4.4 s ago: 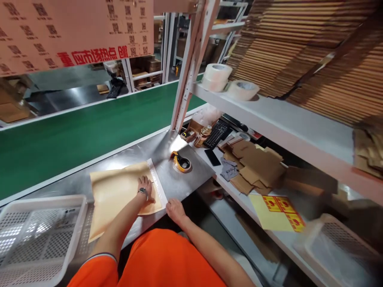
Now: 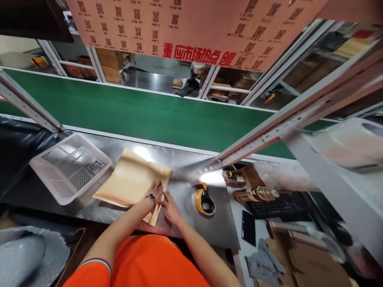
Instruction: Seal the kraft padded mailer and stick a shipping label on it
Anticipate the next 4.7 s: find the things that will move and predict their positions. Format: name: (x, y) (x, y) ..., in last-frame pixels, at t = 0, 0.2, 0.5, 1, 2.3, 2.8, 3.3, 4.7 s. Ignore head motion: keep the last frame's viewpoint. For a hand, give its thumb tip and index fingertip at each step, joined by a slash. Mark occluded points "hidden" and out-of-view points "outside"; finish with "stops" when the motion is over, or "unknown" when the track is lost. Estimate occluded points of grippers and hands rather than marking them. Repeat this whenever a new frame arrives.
kraft padded mailer: (135, 183) (135, 183) (135, 183) (135, 184) (162, 175) (164, 177) (160, 177) (156, 173)
white shipping label: (96, 167) (96, 167) (96, 167) (96, 167) (96, 167) hidden hidden (178, 243)
left hand: (152, 210)/(163, 190) (158, 207)/(163, 198) (158, 214)/(160, 205) (146, 223)/(153, 214) (128, 194)/(130, 184) (101, 165)/(97, 160) (99, 159)/(102, 157) (185, 269)/(179, 256)
right hand: (165, 208)/(158, 205) (166, 206)/(159, 205) (165, 191)/(162, 183) (165, 186)/(168, 174) (160, 208)/(163, 196) (162, 216)/(170, 201) (156, 206)/(161, 203) outside/(184, 280)

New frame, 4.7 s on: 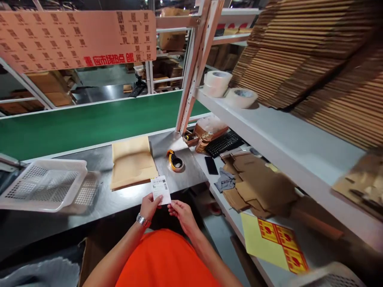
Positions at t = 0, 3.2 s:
white shipping label: (160, 190) (136, 172)
left hand: (165, 196)/(163, 196) (120, 192)/(119, 196)
right hand: (171, 202)/(168, 204) (139, 176)/(139, 180)

